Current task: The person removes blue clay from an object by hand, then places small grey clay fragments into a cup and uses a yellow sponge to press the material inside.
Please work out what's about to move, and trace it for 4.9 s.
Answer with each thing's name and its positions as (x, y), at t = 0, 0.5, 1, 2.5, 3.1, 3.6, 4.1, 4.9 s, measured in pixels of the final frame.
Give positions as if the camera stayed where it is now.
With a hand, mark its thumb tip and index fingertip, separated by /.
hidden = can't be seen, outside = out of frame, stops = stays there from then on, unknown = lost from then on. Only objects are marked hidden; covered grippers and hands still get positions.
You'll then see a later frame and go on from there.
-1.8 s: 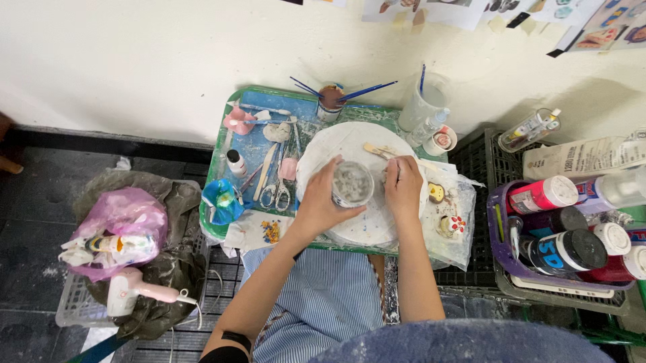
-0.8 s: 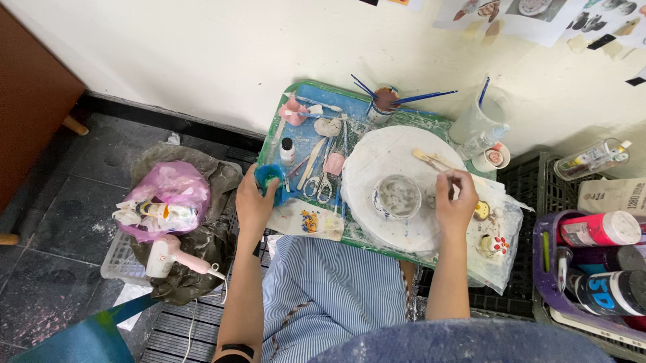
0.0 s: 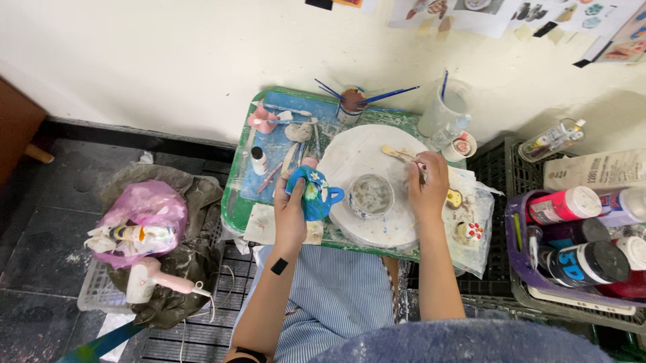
blue clay mug covering with flowers: (312, 193) (337, 207) (343, 215) (392, 174) (388, 185) stops
left hand: (302, 180)/(302, 173) (321, 194)/(322, 181) (339, 207)/(328, 194) (378, 162)/(381, 150) (386, 176)/(390, 164) (384, 181)/(394, 165) (377, 176)/(383, 161) (384, 187)/(386, 168)
right hand: (414, 164)/(417, 160) (388, 220)/(394, 196) (357, 233)/(367, 203) (411, 174)/(419, 162) (407, 177)/(410, 170) (405, 183)/(411, 174) (400, 194)/(413, 172) (408, 189)/(413, 176)

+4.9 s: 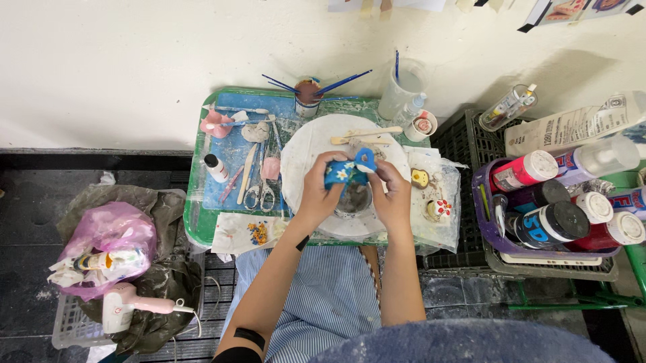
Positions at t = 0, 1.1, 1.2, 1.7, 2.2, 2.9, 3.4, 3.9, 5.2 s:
blue clay mug covering with flowers: (349, 171) (352, 178) (353, 178) (349, 176) (349, 179) (340, 178) (343, 179) (341, 174) (335, 171)
left hand: (343, 177)/(342, 158) (348, 186)/(346, 163) (344, 187)/(347, 160) (349, 179)/(340, 159) (352, 182)/(348, 162) (344, 179)/(340, 159) (347, 181)/(343, 163) (341, 176)/(339, 157) (329, 171)/(329, 147)
right hand: (369, 174)/(372, 161) (369, 175)/(369, 166) (368, 174)/(369, 163) (363, 170)/(364, 161) (365, 171)/(365, 167) (362, 170)/(364, 167) (366, 169)/(368, 164) (369, 161)/(368, 170) (351, 168)/(353, 155)

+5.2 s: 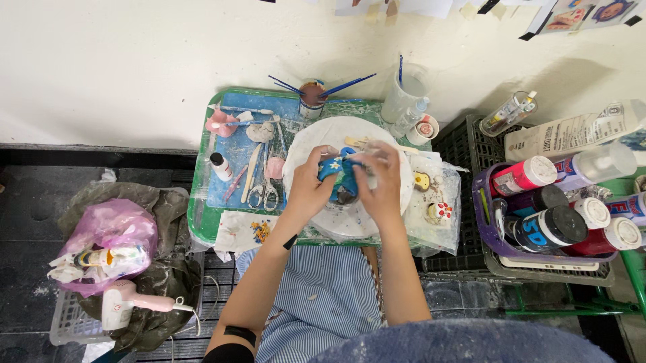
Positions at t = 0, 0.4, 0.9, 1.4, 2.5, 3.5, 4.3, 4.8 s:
blue clay mug covering with flowers: (338, 172) (333, 170) (331, 169) (333, 167) (332, 160) (318, 155) (314, 150) (324, 159)
left hand: (333, 172)/(333, 149) (335, 161)/(336, 151) (323, 150)/(329, 150) (322, 146)/(326, 145) (335, 150)/(324, 136) (320, 143)/(305, 137) (304, 140)/(291, 138) (325, 155)/(311, 148)
right hand: (354, 170)/(356, 157) (340, 176)/(342, 168) (350, 179)/(350, 177) (372, 163)/(362, 155) (337, 168)/(350, 152) (345, 169)/(349, 165) (337, 179)/(328, 171) (337, 171)/(357, 163)

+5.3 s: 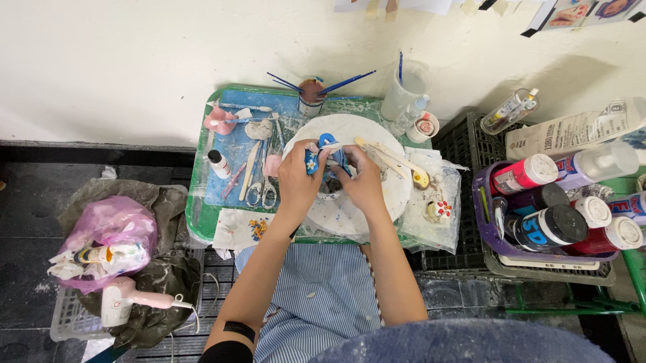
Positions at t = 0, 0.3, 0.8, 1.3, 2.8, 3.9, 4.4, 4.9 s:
blue clay mug covering with flowers: (325, 157) (319, 154) (321, 153) (317, 153) (321, 162) (321, 174) (320, 168) (321, 161)
left hand: (327, 151)/(314, 144) (322, 145)/(306, 143) (313, 142)/(300, 142) (315, 145)/(300, 145) (325, 155)/(314, 139) (323, 148)/(328, 151) (327, 143)/(323, 143) (320, 140)/(313, 139)
right hand: (333, 168)/(339, 152) (334, 170)/(335, 159) (347, 174)/(351, 169) (332, 166)/(338, 154) (353, 159)/(355, 144) (347, 167)/(345, 161) (343, 165)/(342, 163) (341, 165)/(348, 163)

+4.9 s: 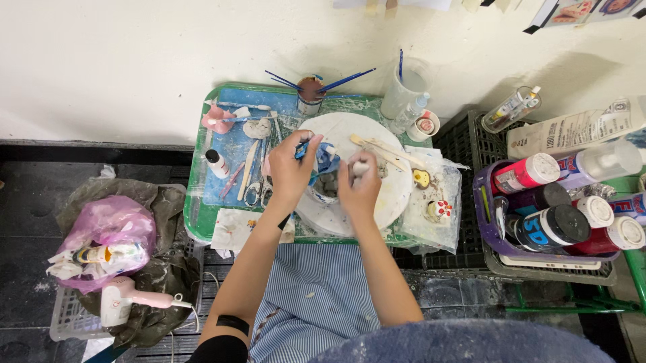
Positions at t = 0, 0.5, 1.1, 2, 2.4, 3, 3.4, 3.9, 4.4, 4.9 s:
blue clay mug covering with flowers: (320, 159) (314, 166) (313, 167) (315, 168) (314, 168) (323, 168) (318, 168) (340, 158) (344, 165) (344, 166)
left hand: (318, 138)/(311, 137) (318, 143)/(316, 143) (318, 140)/(315, 142) (319, 142)/(318, 147) (313, 143)/(314, 148) (327, 162)/(323, 148) (317, 162)/(312, 152) (334, 152)/(332, 145) (340, 180)/(332, 153) (338, 180)/(327, 158)
right hand: (340, 163)/(347, 162) (323, 174)/(326, 163) (327, 174)/(331, 169) (332, 169)/(335, 164) (338, 171)/(339, 164) (332, 175)/(340, 165) (333, 170)/(336, 163) (354, 159)/(356, 154) (357, 170)/(362, 162) (361, 179)/(369, 165)

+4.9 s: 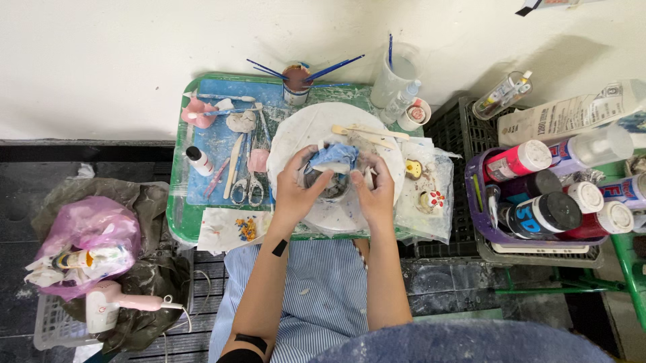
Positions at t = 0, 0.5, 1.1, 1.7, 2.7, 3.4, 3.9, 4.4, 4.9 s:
blue clay mug covering with flowers: (334, 158) (335, 174) (345, 155) (347, 156) (352, 144) (363, 134) (360, 152) (368, 155) (367, 157)
large pale grey clay fragment: (331, 169) (327, 164) (340, 173) (329, 169) (329, 173) (321, 172) (319, 173) (301, 150) (311, 166)
left hand: (329, 174)/(317, 150) (346, 181)/(335, 157) (338, 173)/(326, 148) (342, 178)/(331, 136) (344, 186)/(326, 135) (333, 178)/(314, 147) (320, 172)/(312, 158) (312, 156)/(297, 140) (313, 186)/(313, 154)
right hand: (353, 171)/(361, 156) (351, 171)/(353, 171) (361, 150)/(359, 144) (359, 147)/(353, 140) (371, 129)/(362, 133) (367, 123)/(374, 113) (371, 139)/(374, 134) (386, 140)/(387, 134) (389, 137)/(382, 138)

